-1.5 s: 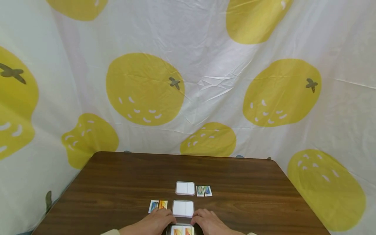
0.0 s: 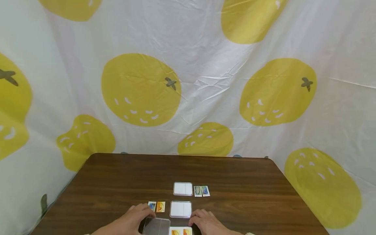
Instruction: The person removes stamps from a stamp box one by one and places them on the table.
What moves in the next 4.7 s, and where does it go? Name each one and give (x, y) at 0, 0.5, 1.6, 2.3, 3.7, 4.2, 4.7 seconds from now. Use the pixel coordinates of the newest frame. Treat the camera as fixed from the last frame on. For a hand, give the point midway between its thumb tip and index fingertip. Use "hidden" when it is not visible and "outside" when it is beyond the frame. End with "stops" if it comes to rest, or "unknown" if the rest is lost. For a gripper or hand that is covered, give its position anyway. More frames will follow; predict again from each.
clear plastic stamp box lid: (156, 227) (137, 226) (126, 227) stops
left hand: (159, 222) (141, 219) (130, 217) (144, 210) (177, 217) (178, 220) (178, 223)

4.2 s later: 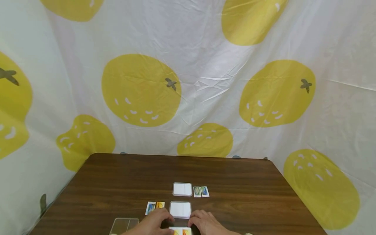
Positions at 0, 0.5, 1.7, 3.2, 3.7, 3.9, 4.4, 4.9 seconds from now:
yellow-orange postage stamp: (176, 233) (176, 233) (175, 233) (175, 230) (175, 228) (174, 227) (171, 223) (163, 221)
left hand: (177, 221) (177, 223) (175, 225) (177, 223) (176, 220) (175, 219) (171, 216) (162, 214)

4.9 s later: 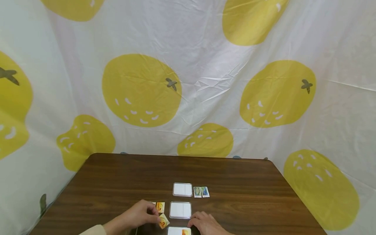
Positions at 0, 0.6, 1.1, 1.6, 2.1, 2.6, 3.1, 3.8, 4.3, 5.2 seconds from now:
yellow-orange postage stamp: (163, 221) (154, 229) (150, 229) stops
left hand: (162, 214) (154, 219) (152, 220) (152, 218) (157, 214) (168, 214) (179, 215) (185, 221) stops

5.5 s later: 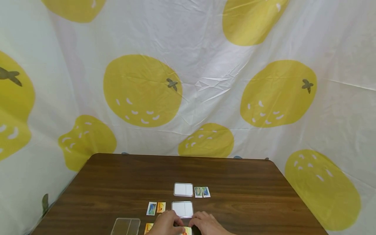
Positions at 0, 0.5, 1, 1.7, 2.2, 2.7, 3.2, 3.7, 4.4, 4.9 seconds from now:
yellow postage stamp with red design: (187, 231) (186, 230) (184, 227) (174, 221) (164, 222) (162, 226) stops
left hand: (186, 223) (186, 221) (184, 217) (174, 212) (165, 214) (163, 217) (162, 216) (161, 211) (140, 209) (128, 216)

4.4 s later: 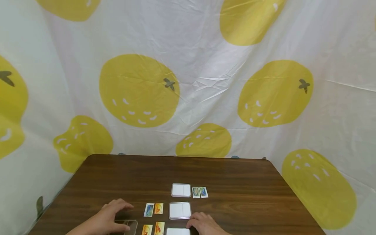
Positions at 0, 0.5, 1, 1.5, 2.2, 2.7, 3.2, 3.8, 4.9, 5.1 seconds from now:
clear plastic stamp box lid: (125, 227) (125, 227) (121, 229) (121, 228) (135, 221) (152, 219) (166, 221) (174, 228) (177, 232) (177, 232)
left hand: (138, 211) (125, 217) (125, 220) (126, 220) (140, 215) (154, 212) (167, 215) (174, 221) (175, 225) (175, 226)
right hand: (190, 227) (190, 227) (190, 228) (190, 227) (188, 223) (185, 216) (182, 215) (185, 221) (187, 227) (187, 228)

